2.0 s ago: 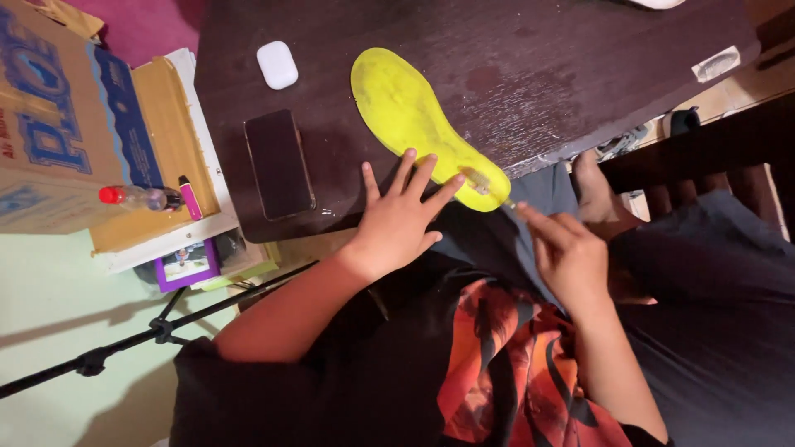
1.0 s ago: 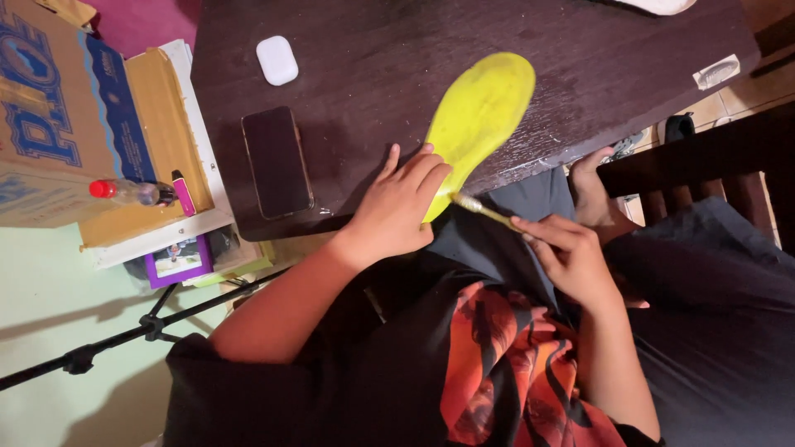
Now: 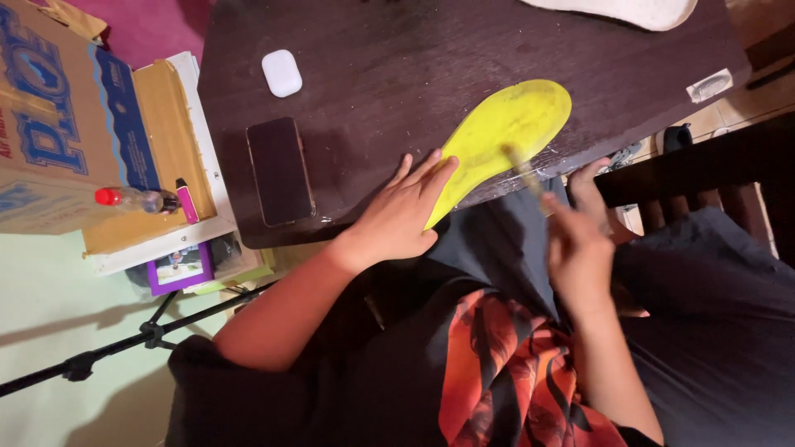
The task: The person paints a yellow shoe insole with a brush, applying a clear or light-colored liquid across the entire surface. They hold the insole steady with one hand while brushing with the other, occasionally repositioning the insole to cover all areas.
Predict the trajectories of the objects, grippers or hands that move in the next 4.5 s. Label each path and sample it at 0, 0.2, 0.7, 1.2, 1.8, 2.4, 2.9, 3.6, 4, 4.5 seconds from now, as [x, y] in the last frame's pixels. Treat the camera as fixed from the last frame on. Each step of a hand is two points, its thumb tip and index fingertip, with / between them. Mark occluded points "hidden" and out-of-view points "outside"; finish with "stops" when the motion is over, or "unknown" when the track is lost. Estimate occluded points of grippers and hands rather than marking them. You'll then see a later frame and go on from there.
yellow insole with black reverse side: [484, 144] [488, 148] [484, 156] [485, 155] [486, 161] [485, 161] [482, 160] [490, 156] [498, 149] [500, 147]
translucent yellow toothbrush: [537, 189] [529, 195] [519, 196] [582, 165] [580, 171] [550, 186] [533, 180] [552, 184] [543, 177] [528, 188]
left hand: [427, 233]/[456, 162] [422, 233]/[455, 169] [417, 236]/[451, 184] [420, 239]/[451, 189] [420, 243]/[453, 190] [430, 232]/[467, 198] [426, 228]/[463, 197] [439, 221]/[462, 202] [452, 237]/[464, 196] [450, 245]/[458, 197]
right hand: [532, 238]/[514, 215] [545, 227]/[530, 201] [540, 235]/[528, 216] [597, 204]/[588, 175] [595, 206]/[589, 177] [559, 218]/[557, 189] [553, 214]/[536, 182] [577, 226]/[571, 178] [548, 221]/[550, 184] [544, 236]/[536, 202]

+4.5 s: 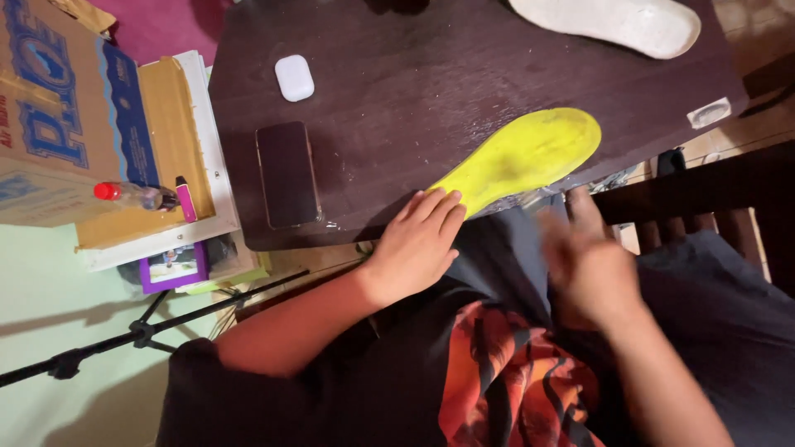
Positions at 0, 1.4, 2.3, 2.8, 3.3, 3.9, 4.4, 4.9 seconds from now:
translucent yellow toothbrush: [534, 201] [525, 211] [530, 207] [530, 183] [553, 190] [531, 182] [537, 180] [509, 229]
left hand: [455, 254]/[465, 207] [448, 268]/[460, 206] [449, 266]/[451, 222] [451, 273]/[454, 226] [449, 275]/[455, 228] [443, 286]/[456, 235] stops
right hand: [548, 249]/[541, 216] [539, 250]/[535, 223] [546, 245]/[540, 215] [544, 219]/[541, 194] [567, 221]/[557, 200] [545, 213]/[542, 189] [553, 208]/[542, 183] [537, 271]/[522, 239]

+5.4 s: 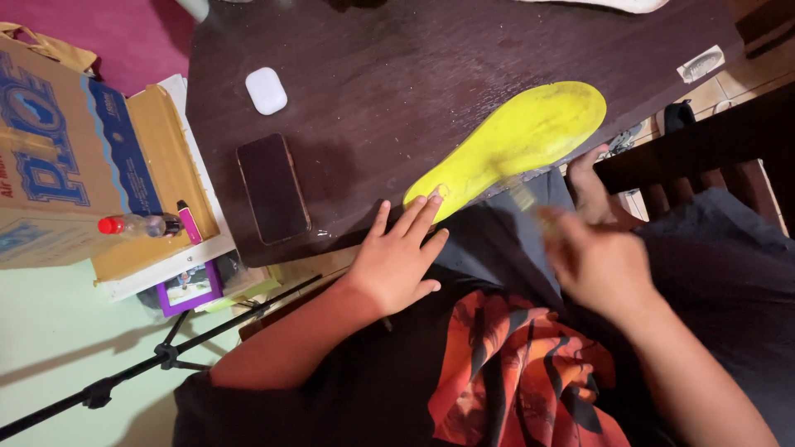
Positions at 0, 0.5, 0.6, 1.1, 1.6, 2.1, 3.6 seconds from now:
yellow insole with black reverse side: [504, 145] [505, 143] [504, 143] [499, 120] [475, 133] [474, 126] [471, 141]
translucent yellow toothbrush: [528, 202] [569, 183] [595, 172] [575, 178] [525, 204] [525, 200] [533, 201]
left hand: [435, 286]/[443, 231] [436, 267]/[445, 218] [431, 250]/[449, 202] [398, 190]/[415, 164] [390, 203]/[416, 204] [428, 196]/[416, 150] [430, 193]/[434, 189]
right hand: [552, 245]/[542, 210] [582, 222]/[579, 172] [606, 215]/[612, 179] [593, 228]/[597, 193] [551, 241]/[542, 212] [549, 239]/[542, 208] [563, 251]/[558, 218]

